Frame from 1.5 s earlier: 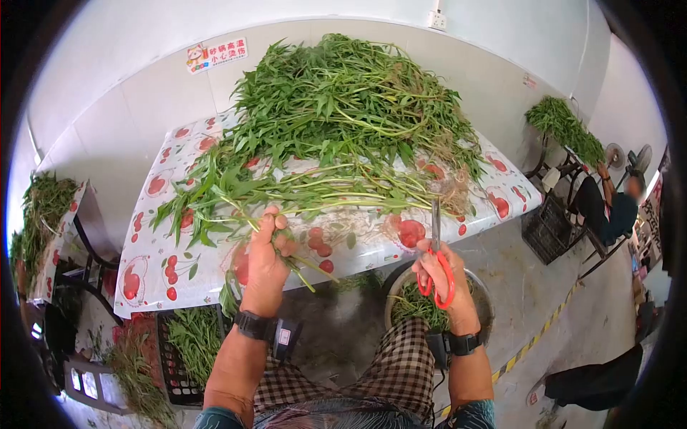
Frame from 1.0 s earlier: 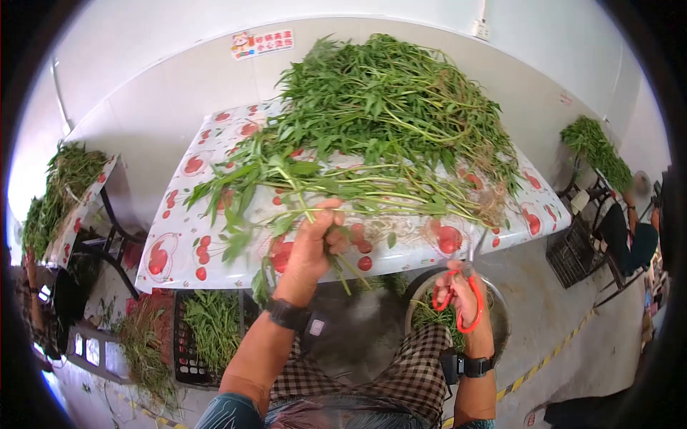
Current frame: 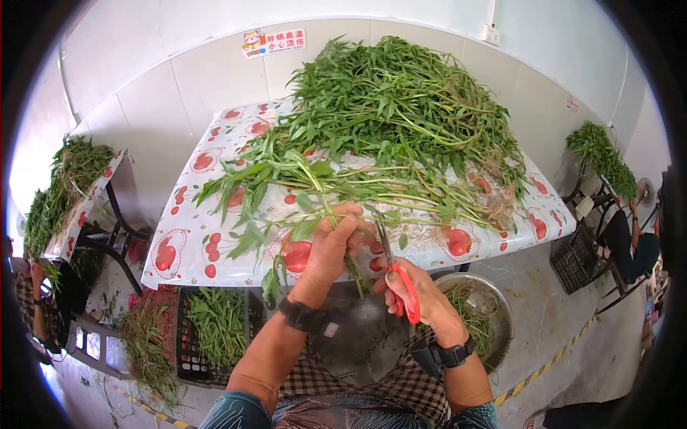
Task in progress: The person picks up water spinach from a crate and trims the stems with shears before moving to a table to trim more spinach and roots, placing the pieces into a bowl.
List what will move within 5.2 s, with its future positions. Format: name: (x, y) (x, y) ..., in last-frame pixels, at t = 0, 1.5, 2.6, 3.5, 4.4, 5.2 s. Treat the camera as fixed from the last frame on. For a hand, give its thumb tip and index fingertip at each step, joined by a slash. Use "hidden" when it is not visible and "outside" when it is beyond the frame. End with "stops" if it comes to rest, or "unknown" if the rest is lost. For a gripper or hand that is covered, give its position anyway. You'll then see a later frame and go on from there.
red-handled scissors: (395, 275) (388, 289) (398, 281) (388, 278) (388, 230) (423, 211)
bunch of leafy water spinach: (325, 209) (302, 233) (299, 231) (298, 233) (276, 168) (323, 171)
left hand: (351, 215)/(358, 210) (336, 242)/(334, 236) (315, 232)/(328, 238) (315, 234)/(334, 240) (307, 186)/(318, 195) (348, 213)/(359, 222)
right hand: (388, 273)/(378, 269) (382, 292)/(372, 289) (385, 280)/(384, 288) (375, 282)/(372, 274) (399, 235)/(388, 217) (404, 211)/(410, 197)

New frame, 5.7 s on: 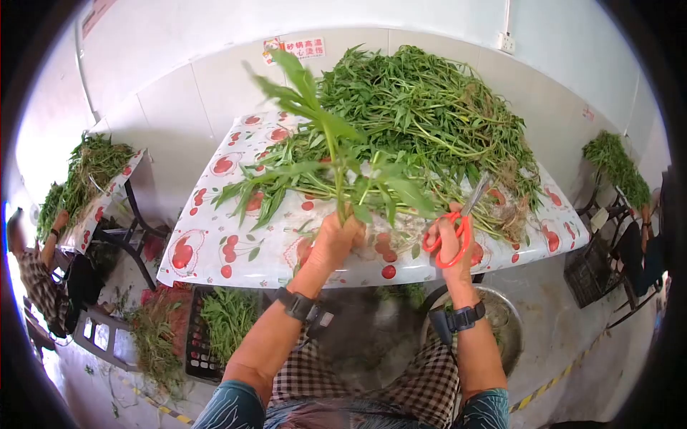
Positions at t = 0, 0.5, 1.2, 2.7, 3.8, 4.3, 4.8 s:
red-handled scissors: (456, 225) (453, 224) (452, 228) (463, 226) (460, 227) (448, 225) (488, 213)
bunch of leafy water spinach: (337, 166) (350, 176) (246, 196) (218, 322) (221, 315) hidden hidden
left hand: (358, 215)/(361, 228) (360, 215)/(364, 235) (221, 242)/(246, 257) (217, 338)/(221, 341) (232, 329)/(238, 332) (289, 332)/(297, 335) (357, 260)/(364, 254)
right hand: (444, 220)/(448, 206) (437, 224)/(444, 206) (436, 224)/(443, 206) (454, 216)/(455, 204) (451, 218)/(456, 203) (430, 222)/(439, 206) (481, 216)/(482, 204)

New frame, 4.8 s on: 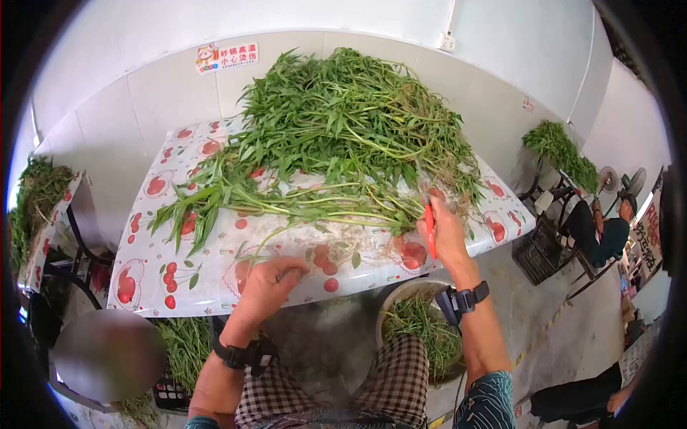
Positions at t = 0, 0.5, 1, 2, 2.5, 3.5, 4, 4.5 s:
red-handled scissors: (428, 214) (370, 188) (397, 196) (440, 236) (399, 282) (420, 278) stops
bunch of leafy water spinach: hidden hidden hidden (316, 225) (316, 226) (315, 226) (342, 223) (351, 224)
left hand: (297, 277)/(304, 271) (304, 276)/(308, 270) (322, 254)/(329, 250) (361, 257)/(372, 235) (351, 223)/(360, 214) (335, 218)/(352, 225) (398, 210)/(400, 212) (403, 212)/(407, 210)
right hand: (421, 218)/(421, 206) (377, 195)/(378, 179) (386, 214)/(386, 184) (443, 229)/(418, 220) (407, 265)/(377, 274) (447, 261)/(403, 264) (439, 265)/(406, 270) (430, 267)/(401, 273)

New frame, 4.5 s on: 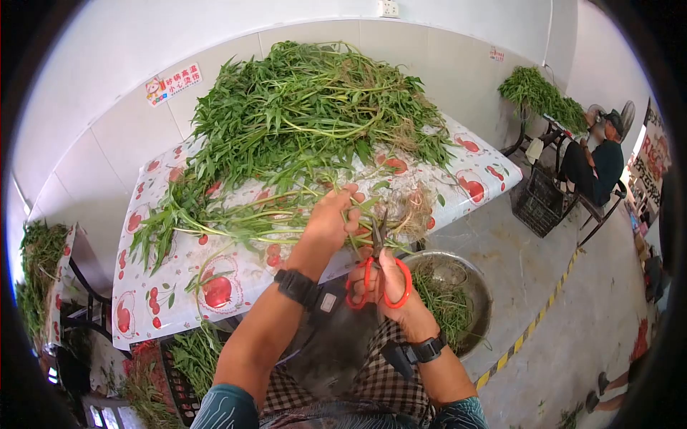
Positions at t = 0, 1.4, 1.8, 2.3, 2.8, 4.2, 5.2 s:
red-handled scissors: (378, 266) (368, 217) (411, 174) (360, 254) (376, 255) (261, 291) (281, 280)
bunch of leafy water spinach: (295, 218) (256, 222) (254, 220) (262, 216) (177, 231) (180, 258) (186, 256)
left hand: (346, 194)/(353, 190) (279, 215)/(288, 215) (281, 217)/(287, 215) (283, 217)/(299, 207) (213, 231)/(233, 223) (199, 254)/(201, 247) (195, 255)/(199, 248)
right hand: (385, 248)/(359, 258) (372, 218)/(373, 195) (392, 180)/(398, 159) (341, 274)/(343, 243) (358, 270)/(356, 241) (247, 286)/(269, 310) (264, 272)/(280, 291)

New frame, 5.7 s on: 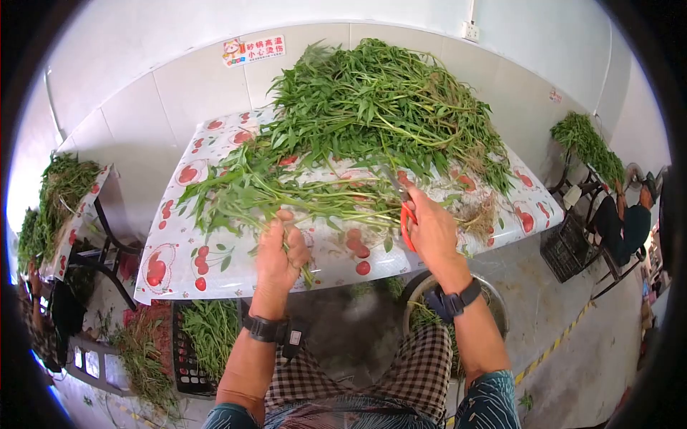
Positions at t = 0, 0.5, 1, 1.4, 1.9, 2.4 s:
red-handled scissors: (406, 210) (428, 181) (347, 222) (326, 228) (400, 225) (399, 224)
bunch of leafy water spinach: (263, 209) (269, 208) (275, 207) (274, 202) (224, 182) (229, 198)
left hand: (273, 219)/(289, 218) (290, 219)/(306, 222) (304, 222)/(322, 221) (307, 224)/(324, 223) (250, 200)/(265, 205) (253, 203)/(268, 207)
right hand: (414, 215)/(413, 199) (410, 188)/(413, 168) (330, 239)/(334, 212) (325, 233)/(322, 205) (384, 221)/(386, 208) (387, 220)/(387, 208)

